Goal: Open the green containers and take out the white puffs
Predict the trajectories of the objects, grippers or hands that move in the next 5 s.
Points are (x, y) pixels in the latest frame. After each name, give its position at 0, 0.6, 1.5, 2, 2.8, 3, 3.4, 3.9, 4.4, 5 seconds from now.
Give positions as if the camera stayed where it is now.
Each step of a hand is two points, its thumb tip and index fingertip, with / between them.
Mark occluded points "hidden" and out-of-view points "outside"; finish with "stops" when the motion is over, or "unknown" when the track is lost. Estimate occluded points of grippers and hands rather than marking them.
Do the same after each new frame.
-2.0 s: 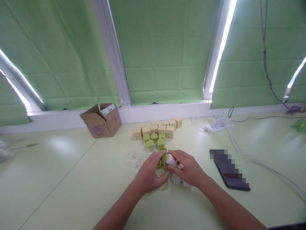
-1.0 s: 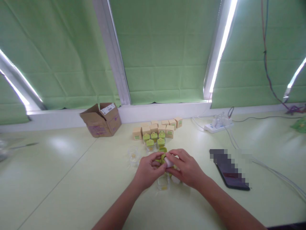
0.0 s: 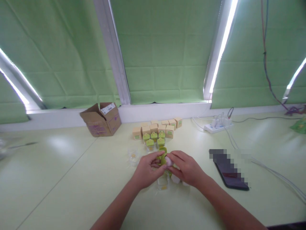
green square lid: (163, 160) (164, 159) (153, 165) (152, 165) (154, 164) (156, 163) (162, 163) (164, 166) stops
pinkish-white puff: (169, 162) (174, 157) (189, 156) (193, 170) hidden hidden hidden hidden hidden hidden
left hand: (165, 167)/(166, 154) (164, 167)/(164, 154) (151, 173)/(157, 161) (149, 172)/(156, 161) (153, 172)/(159, 159) (156, 170)/(161, 157) (160, 171)/(164, 157) (165, 173)/(169, 160) (166, 174)/(171, 160) (166, 174)/(171, 161)
right hand: (169, 168)/(166, 157) (174, 162)/(173, 153) (190, 157)/(190, 153) (194, 174)/(194, 169) (182, 158)/(182, 161) (176, 163)/(175, 165) (170, 166)/(168, 166) (169, 166)/(167, 166) (168, 167)/(170, 168) (168, 168)/(170, 169)

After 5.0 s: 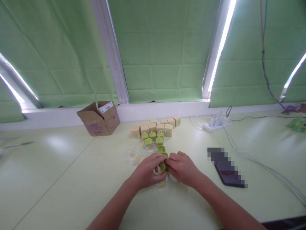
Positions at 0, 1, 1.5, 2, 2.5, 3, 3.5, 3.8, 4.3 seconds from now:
green square lid: (163, 165) (162, 165) (163, 165) (158, 158) (154, 161) (152, 166) (153, 168) stops
small yellow plastic ring: hidden hidden hidden (176, 151) (183, 147) (187, 156) (188, 157) (188, 157) hidden
left hand: (164, 173)/(169, 159) (163, 173)/(169, 160) (163, 172)/(167, 158) (156, 165)/(159, 152) (151, 168)/(155, 156) (151, 173)/(154, 162) (152, 175)/(155, 164) (152, 175)/(155, 164) (150, 160)/(151, 159)
right hand: (167, 166)/(168, 167) (166, 168)/(167, 169) (169, 165)/(169, 168) (179, 150)/(175, 151) (186, 145)/(182, 147) (187, 151)/(187, 156) (190, 154)/(189, 158) (189, 154)/(188, 155) (186, 150)/(185, 152)

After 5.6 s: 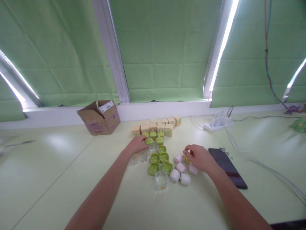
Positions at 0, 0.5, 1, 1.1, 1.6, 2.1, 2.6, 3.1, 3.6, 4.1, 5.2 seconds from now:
green square lid: (149, 141) (148, 138) (156, 146) (160, 150) (167, 162) (168, 160) (168, 161) (168, 160) (171, 155) (178, 149) (178, 149)
clear plastic container base: (149, 146) (148, 143) (156, 151) (158, 156) (161, 164) (162, 163) (162, 163) (162, 163) (161, 163) (160, 159) (139, 164)
white puff: hidden hidden hidden hidden hidden hidden hidden hidden (168, 160) (175, 151) (175, 151)
left hand: (148, 146)/(148, 142) (148, 144)/(147, 138) (156, 153)/(155, 143) (159, 158)/(160, 147) (167, 172)/(168, 158) (171, 170)/(169, 154) (171, 170)/(170, 155) (170, 170)/(170, 155) (168, 169)/(169, 156) (164, 166)/(164, 153) (137, 169)/(143, 157)
right hand: (186, 151)/(186, 153) (185, 151)/(185, 153) (180, 153)/(179, 155) (179, 154)/(177, 154) (171, 162)/(168, 162) (173, 159)/(169, 161) (173, 160)/(168, 160) (174, 159)/(169, 159) (177, 152)/(173, 152) (183, 146)/(180, 148) (183, 145)/(180, 148)

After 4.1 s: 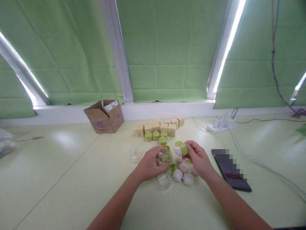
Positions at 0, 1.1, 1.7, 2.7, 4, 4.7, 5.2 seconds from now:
green square lid: (182, 148) (182, 148) (181, 150) (171, 162) (168, 160) stops
clear plastic container base: (164, 158) (142, 162) (141, 156) stops
white puff: (178, 151) (178, 150) (177, 152) (172, 162) (174, 162) (173, 164) (174, 160)
left hand: (168, 165)/(168, 152) (141, 166)/(146, 155) (144, 158)/(143, 149) (169, 171)/(171, 158) (169, 165)/(173, 155) (167, 166)/(172, 166) (171, 171)/(174, 153)
right hand: (186, 145)/(183, 147) (187, 145)/(183, 147) (185, 146)/(182, 149) (179, 153)/(174, 154) (171, 170)/(169, 156) (172, 168)/(167, 160) (172, 167)/(171, 156)

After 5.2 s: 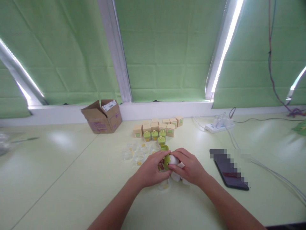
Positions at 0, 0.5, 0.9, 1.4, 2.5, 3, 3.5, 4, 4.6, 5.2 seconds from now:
white puff: (173, 160) (174, 158) (186, 150) hidden hidden (201, 163) (201, 163) (201, 163) (201, 163) hidden
left hand: (169, 171)/(172, 153) (169, 167)/(170, 154) (166, 164)/(166, 151) (166, 164)/(166, 151) (167, 166)/(168, 153) (171, 173)/(173, 159) (171, 174)/(172, 160) (171, 173)/(172, 159) (171, 173)/(173, 159) (168, 170)/(169, 157)
right hand: (171, 167)/(169, 156) (173, 164)/(172, 154) (183, 150)/(184, 146) (194, 153)/(199, 157) (180, 158)/(178, 159) (173, 165)/(175, 168) (173, 165)/(174, 169) (173, 165)/(173, 167) (172, 165)/(175, 168) (180, 162)/(178, 161)

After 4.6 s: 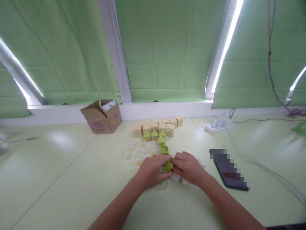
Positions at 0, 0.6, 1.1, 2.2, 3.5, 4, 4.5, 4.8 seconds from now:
green square lid: (168, 165) (168, 163) (159, 154) (143, 169) stops
small yellow plastic ring: hidden (175, 161) (187, 151) (189, 157) hidden hidden hidden hidden
clear container with green lid: (162, 141) (162, 141) (162, 141) (162, 141) (162, 141) (162, 139) (162, 137) (163, 135)
left hand: (170, 174)/(172, 160) (167, 170)/(169, 158) (160, 160)/(159, 149) (140, 174)/(144, 164) (156, 150)/(153, 149) (165, 140)/(156, 140) (165, 141)/(158, 140) (165, 140)/(159, 138)
right hand: (172, 165)/(174, 168) (179, 162)/(177, 161) (189, 150)/(186, 151) (192, 155)/(193, 160) (188, 150)/(189, 153) stops

